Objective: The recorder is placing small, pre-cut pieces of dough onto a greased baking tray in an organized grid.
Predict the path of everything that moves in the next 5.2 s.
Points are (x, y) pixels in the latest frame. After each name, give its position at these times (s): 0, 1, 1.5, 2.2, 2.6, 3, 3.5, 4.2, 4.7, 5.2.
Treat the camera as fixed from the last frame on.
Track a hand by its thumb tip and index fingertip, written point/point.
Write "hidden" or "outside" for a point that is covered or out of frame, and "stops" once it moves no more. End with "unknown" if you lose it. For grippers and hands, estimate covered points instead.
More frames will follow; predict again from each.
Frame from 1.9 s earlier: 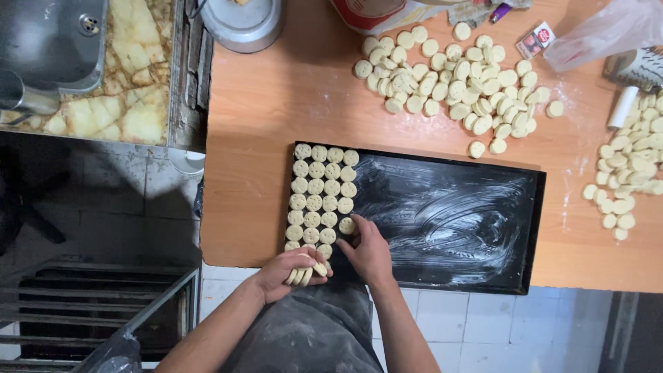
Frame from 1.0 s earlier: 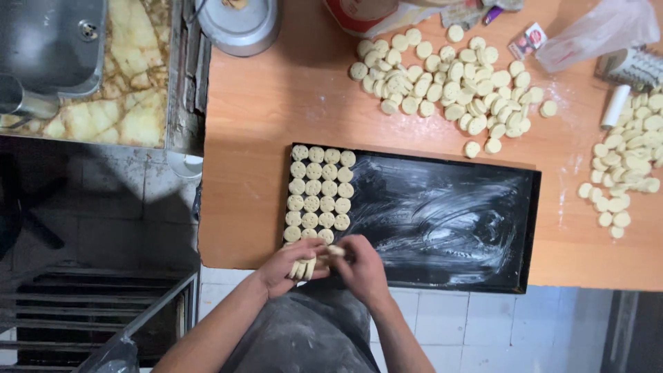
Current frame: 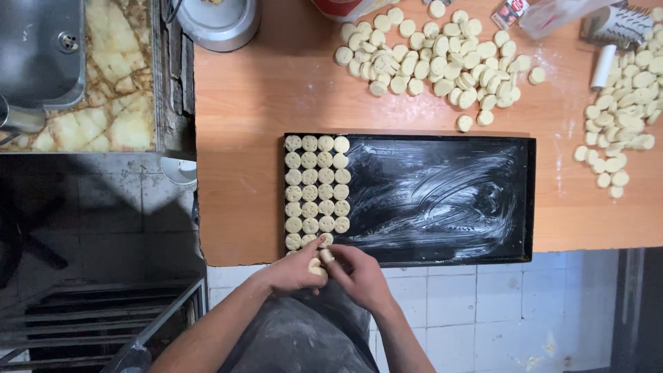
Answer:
small stack of dough discs: (317, 268) (314, 268) (306, 260) (312, 258) (327, 230) (320, 186) (320, 193) (317, 183) (332, 196) hidden
round dough disc: (326, 255) (342, 239) (334, 236) stops
round dough disc: hidden (326, 264) (348, 256) (342, 254) (332, 252) stops
round dough disc: hidden hidden hidden hidden (332, 228) (357, 153) (349, 132) stops
left hand: (322, 281)/(325, 238) (314, 267)/(326, 246) (314, 255)/(316, 247) (322, 263)/(323, 250) (329, 228)/(333, 221) (328, 181)/(329, 177) (331, 190)/(330, 186) (326, 183)/(327, 179) (337, 199)/(325, 174) (327, 194)/(326, 184)
right hand: (328, 262)/(328, 249) (339, 261)/(344, 245) (346, 267)/(352, 255) (341, 261)/(347, 249) (344, 237)/(347, 231) (359, 162)/(364, 154) (348, 143)/(357, 134) (349, 162)/(353, 146) (349, 161)/(355, 147) (354, 177)/(358, 165)

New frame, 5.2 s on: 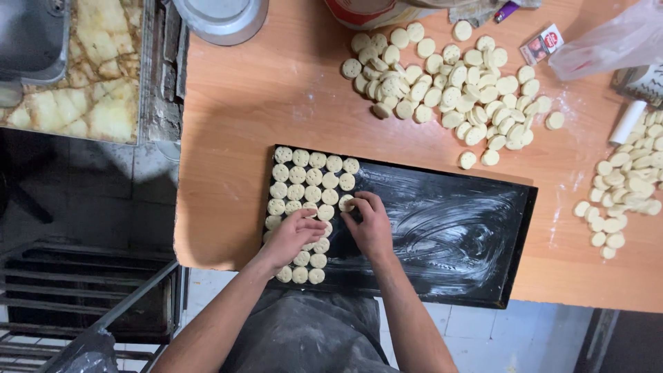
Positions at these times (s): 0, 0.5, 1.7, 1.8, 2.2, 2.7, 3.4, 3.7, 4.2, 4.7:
handful of dough discs: (385, 83) (385, 83) (360, 116) (342, 122) (312, 198) (262, 259) (232, 299) (173, 334) (152, 372) (206, 334)
round dough disc: hidden hidden hidden hidden hidden hidden (248, 272) (169, 308) (141, 362) (202, 322)
left hand: (313, 227)/(315, 212) (328, 214)/(334, 205) (353, 93)/(358, 96) (340, 91)/(354, 96) (303, 177)/(321, 170) (235, 246)/(255, 234) (198, 301)/(218, 284) (131, 343)/(143, 316) outside/(118, 363) (169, 343)/(183, 323)
right hand: (344, 214)/(350, 203) (351, 197)/(358, 181) (356, 130)/(363, 101) (340, 138)/(343, 105) (328, 197)/(329, 165) (281, 260)/(276, 243) (253, 267)/(253, 261) (179, 307)/(175, 295) (150, 362)/(146, 346) (209, 321)/(205, 309)

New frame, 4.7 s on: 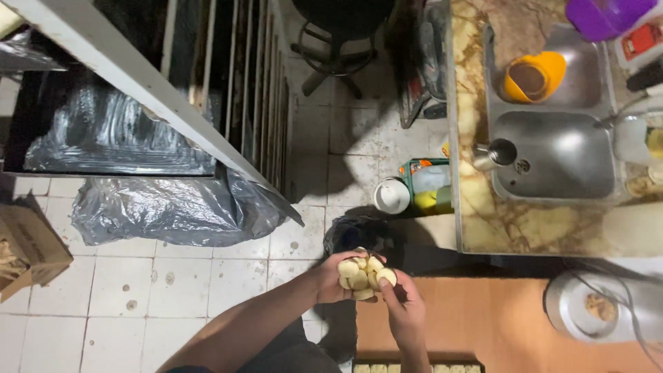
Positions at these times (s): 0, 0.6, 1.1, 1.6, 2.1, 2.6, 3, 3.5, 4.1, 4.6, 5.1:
handful of dough discs: (360, 275) (389, 292) (462, 330) (461, 340) (461, 335) (454, 327) (453, 345) (439, 349) (426, 345) (410, 363) (412, 345)
round dough disc: hidden hidden (474, 354) (474, 354) (489, 363) (477, 367) stops
round dough disc: (385, 278) (408, 312) (454, 371) (474, 370) (475, 367) (450, 366) (442, 359) (434, 353) stops
left hand: (363, 254)/(382, 262) (402, 278)/(414, 296) (482, 319)/(484, 339) (483, 329)/(483, 347) (484, 326)/(481, 344) (476, 316)/(475, 335) (478, 339)/(475, 359) (461, 345)/(461, 367) (450, 345)/(447, 361) (432, 371)/outside (436, 346)/(429, 364)
right hand: (385, 283)/(385, 271) (406, 314)/(406, 310) (452, 371)/(453, 369) (460, 366)/outside (501, 370)/outside (448, 372)/outside (449, 367)/outside outside (428, 372)/outside outside outside

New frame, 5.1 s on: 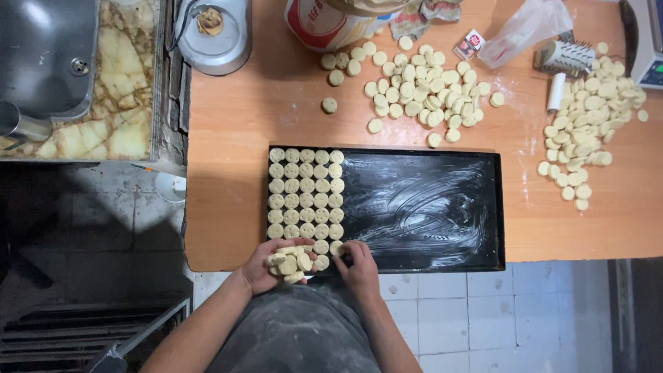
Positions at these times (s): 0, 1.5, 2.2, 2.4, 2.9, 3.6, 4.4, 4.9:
handful of dough discs: (290, 263) (291, 249) (313, 213) (318, 205) (324, 208) (320, 205) (323, 215) (327, 221)
round dough disc: hidden hidden hidden hidden (334, 186) (352, 167) stops
left hand: (290, 240)/(313, 244) (290, 231)/(312, 230) (311, 197)/(325, 186) (316, 190)/(331, 181) (333, 192)/(341, 178) (321, 183)/(336, 188) (327, 196)/(343, 201) (324, 193)/(337, 216)
right hand: (335, 259)/(343, 248) (335, 264)/(345, 257) (353, 171)/(356, 161) (352, 163)/(359, 150) (335, 186)/(335, 176) (351, 175)/(360, 167) (356, 182)/(361, 178) (349, 190)/(364, 176)

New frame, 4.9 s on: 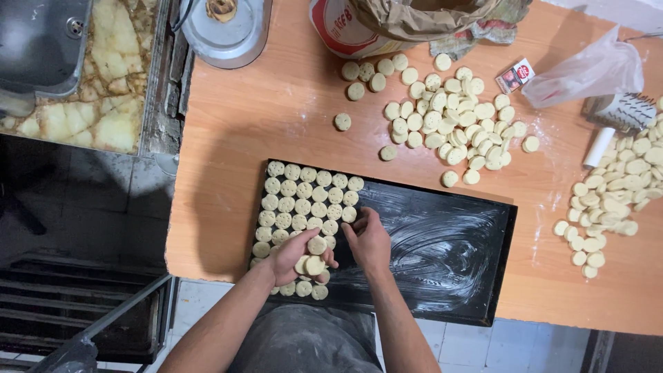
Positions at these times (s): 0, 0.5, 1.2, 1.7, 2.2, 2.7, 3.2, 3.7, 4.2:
handful of dough discs: (313, 260) (315, 255) (317, 262) (313, 270) (316, 265) (306, 267) (305, 268) (302, 268) hidden
round dough disc: (317, 246) (350, 228) stops
round dough disc: hidden hidden (326, 251) (343, 248) (343, 245) stops
round dough disc: hidden hidden hidden hidden (319, 264) (341, 260) stops
round dough disc: hidden hidden hidden hidden hidden hidden (310, 268) (337, 273) (339, 274)
left hand: (315, 227)/(325, 258) (320, 252)/(329, 251) (326, 262)/(335, 253) (324, 264)/(329, 263) (319, 275)/(329, 261) (313, 284)/(314, 264) (309, 280)/(314, 268) stops
right hand: (344, 225)/(364, 210) (345, 232)/(357, 223) (345, 242)/(355, 228) (345, 251)/(355, 242) (339, 256)/(355, 242) (338, 267)/(351, 256) (333, 271)/(349, 258) (334, 285)/(349, 269) (333, 282)/(353, 265)

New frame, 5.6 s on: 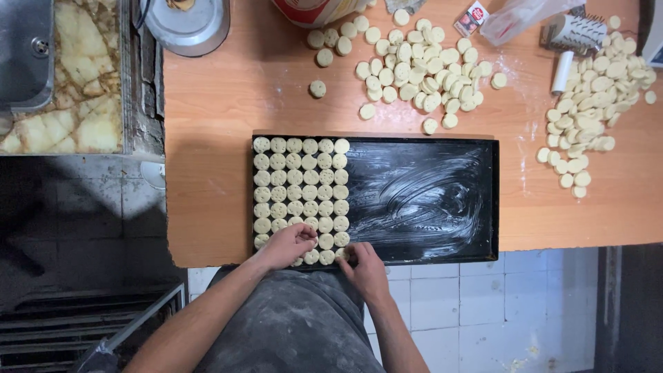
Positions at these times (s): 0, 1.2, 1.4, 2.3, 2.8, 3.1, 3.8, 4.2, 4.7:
handful of dough discs: (379, 85) (379, 85) (383, 84) (368, 101) (318, 157) (315, 191) (311, 210) (317, 244) (306, 253)
few dough discs: (329, 44) (329, 44) (329, 44) (329, 44) (316, 53) (320, 72) (317, 195) hidden hidden
left hand: (315, 245)/(315, 239) (341, 163)/(340, 159) (371, 102)/(367, 59) (369, 68)/(381, 74) (303, 125)/(327, 122) (301, 164)/(320, 158) (299, 175)/(320, 178) (301, 220)/(327, 219) (294, 222)/(325, 232)
right hand: (338, 260)/(348, 250) (388, 181)/(397, 158) (405, 101)/(402, 41) (381, 95)/(377, 77) (315, 59)/(320, 17) (307, 69)/(305, 55) (309, 194)/(297, 179) (316, 136)/(323, 131) (288, 102)/(295, 87)

